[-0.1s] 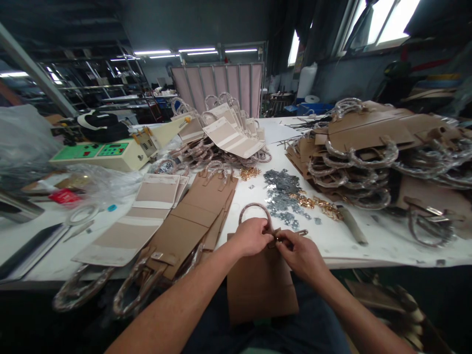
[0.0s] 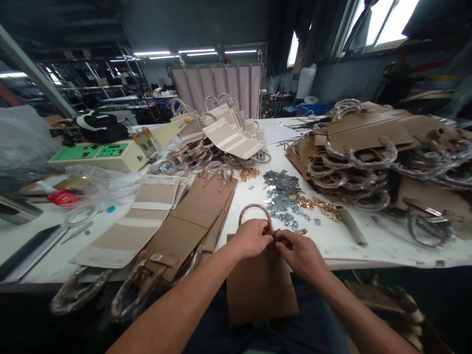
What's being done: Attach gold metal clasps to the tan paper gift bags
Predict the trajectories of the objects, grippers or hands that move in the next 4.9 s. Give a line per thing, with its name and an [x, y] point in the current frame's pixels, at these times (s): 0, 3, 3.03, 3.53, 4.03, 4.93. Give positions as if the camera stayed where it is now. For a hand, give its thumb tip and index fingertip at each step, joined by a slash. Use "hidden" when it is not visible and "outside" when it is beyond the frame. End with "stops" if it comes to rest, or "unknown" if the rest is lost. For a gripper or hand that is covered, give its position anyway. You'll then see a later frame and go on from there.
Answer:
handful of gold clasps: [249, 174] [244, 185] [244, 185] [253, 185] [263, 185] [269, 184]
right hand: [279, 244]/[274, 242] [244, 180]/[243, 180] [246, 181]/[245, 181] [244, 185]/[243, 187] [256, 171]/[256, 175] [261, 241]/[259, 234]

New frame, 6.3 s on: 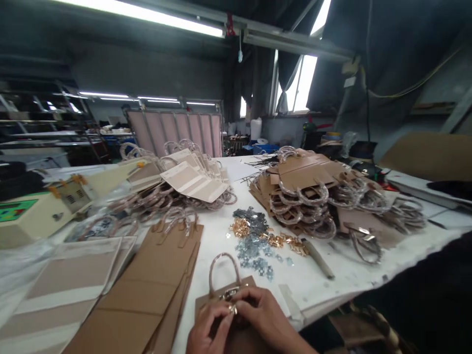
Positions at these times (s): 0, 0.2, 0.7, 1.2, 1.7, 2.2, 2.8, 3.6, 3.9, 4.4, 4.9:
tan bag panel with handles and cream lining: [232, 329] [238, 353] outside outside [234, 353] [238, 325] [243, 353] outside outside outside outside
gold metal clasp: [233, 309] [235, 318] [235, 316] [233, 313] [229, 311] [233, 305] [234, 309] [231, 331] [231, 330] [247, 295] [244, 301]
left hand: [231, 315]/[232, 319] [231, 322]/[233, 326] [235, 325]/[236, 327] [233, 320]/[228, 300] [230, 313]/[231, 301] [231, 309]/[233, 301] [235, 311]/[236, 305] [220, 331]/[210, 302] [216, 321]/[195, 293] [224, 300]/[210, 290] [209, 305]/[230, 303]
right hand: [235, 306]/[232, 309] [235, 314]/[232, 323] [237, 316]/[235, 322] [238, 315]/[233, 306] [235, 314]/[233, 314] [234, 313]/[236, 314] [237, 313]/[239, 318] [233, 336]/[233, 332] [236, 334]/[234, 327] [251, 301]/[248, 295] [246, 304]/[242, 304]

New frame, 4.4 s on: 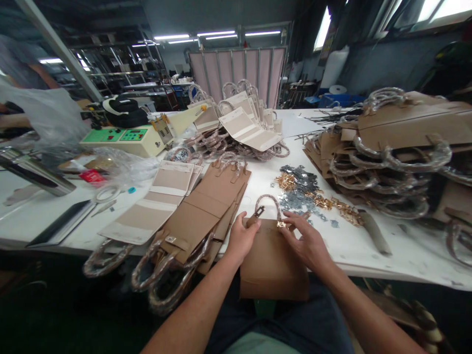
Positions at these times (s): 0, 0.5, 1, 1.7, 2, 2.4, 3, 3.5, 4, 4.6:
tan bag panel with handles and cream lining: [271, 262] [269, 256] stops
gold metal clasp: [281, 224] [277, 228] [276, 228] [273, 225] [272, 225] [269, 223] [272, 228] hidden hidden [266, 228]
left hand: [261, 221]/[249, 213] [250, 219]/[265, 224] [244, 216]/[262, 220] [243, 217]/[261, 221] [244, 217]/[261, 221] [245, 219]/[260, 221] [247, 221]/[260, 223] [245, 219]/[259, 219] [246, 219]/[261, 221] [246, 216]/[263, 222]
right hand: [284, 228]/[281, 225] [278, 230]/[274, 229] [278, 229]/[276, 231] [275, 228]/[272, 226] [274, 228]/[274, 229] [273, 227]/[272, 228] [275, 231]/[273, 231] [270, 230]/[265, 223] [270, 229]/[270, 229] [266, 230]/[266, 230]

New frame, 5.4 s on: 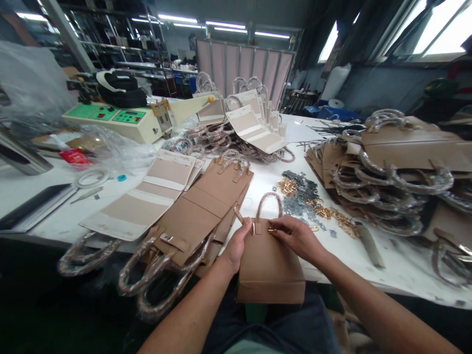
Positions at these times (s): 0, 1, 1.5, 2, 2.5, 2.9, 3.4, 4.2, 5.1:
tan bag panel with handles and cream lining: [270, 262] [293, 262] [229, 223] [132, 196] [125, 195] stops
tan bag panel with handles and lock: [199, 208] [199, 208] [199, 208] [199, 208] [199, 208] [204, 209] [213, 216] [221, 217] [241, 208]
left hand: [251, 218]/[269, 224] [337, 239]/[299, 205] [157, 281]/[134, 241] [62, 213]/[52, 208] [170, 232]/[169, 215] [174, 217]/[177, 210] [189, 220]/[183, 207] [198, 228]/[200, 201] [175, 177]/[186, 187]
right hand: [273, 230]/[269, 226] [281, 313]/[292, 256] [267, 202]/[264, 169] unknown

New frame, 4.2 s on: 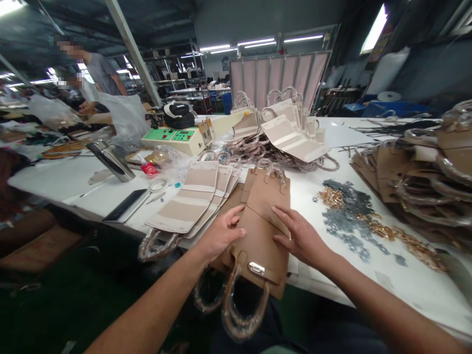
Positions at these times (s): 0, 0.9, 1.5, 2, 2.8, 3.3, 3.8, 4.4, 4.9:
tan bag panel with handles and lock: [264, 224] [285, 215] [283, 203] [305, 215] [275, 210] [333, 211] [333, 239] [334, 282] [328, 295]
tan bag panel with wrapped handles: hidden [246, 214] [270, 229] [263, 213] [270, 237] [321, 229] hidden hidden hidden
left hand: [250, 233]/[247, 208] [225, 185]/[232, 194] [281, 194]/[270, 170] [262, 188]/[257, 182] [259, 183]/[258, 180] [257, 189]/[258, 186] [229, 289]/[221, 278] [255, 314]/[253, 297] [231, 304]/[235, 297]
right hand: [279, 235]/[271, 210] [302, 175]/[293, 180] [291, 185]/[286, 190] [293, 190]/[287, 196] [289, 191]/[293, 190] [325, 185]/[302, 192] unknown

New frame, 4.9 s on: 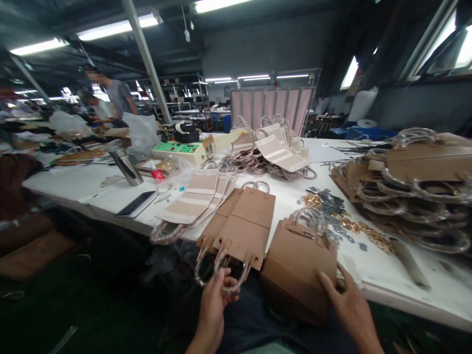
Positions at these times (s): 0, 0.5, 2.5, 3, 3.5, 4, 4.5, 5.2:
tan bag panel with wrapped handles: [249, 224] [268, 228] [316, 249] [318, 250] [300, 251] [296, 239] [293, 243] [287, 245]
tan bag panel with wrapped handles: [220, 218] [220, 218] [355, 267] hidden hidden hidden hidden hidden
left hand: [224, 268]/[228, 269] [256, 288]/[258, 270] [305, 278]/[301, 258] [271, 282]/[262, 267] [266, 252]/[275, 258] [275, 277]/[281, 268] [276, 269]/[278, 265] [275, 258]/[263, 246]
right hand: [325, 275]/[335, 265] [273, 228]/[259, 223] [361, 214]/[356, 210] [352, 221]/[350, 224] [314, 297]/[303, 293] [313, 286]/[308, 284] [308, 291]/[303, 282] [314, 290]/[314, 285]

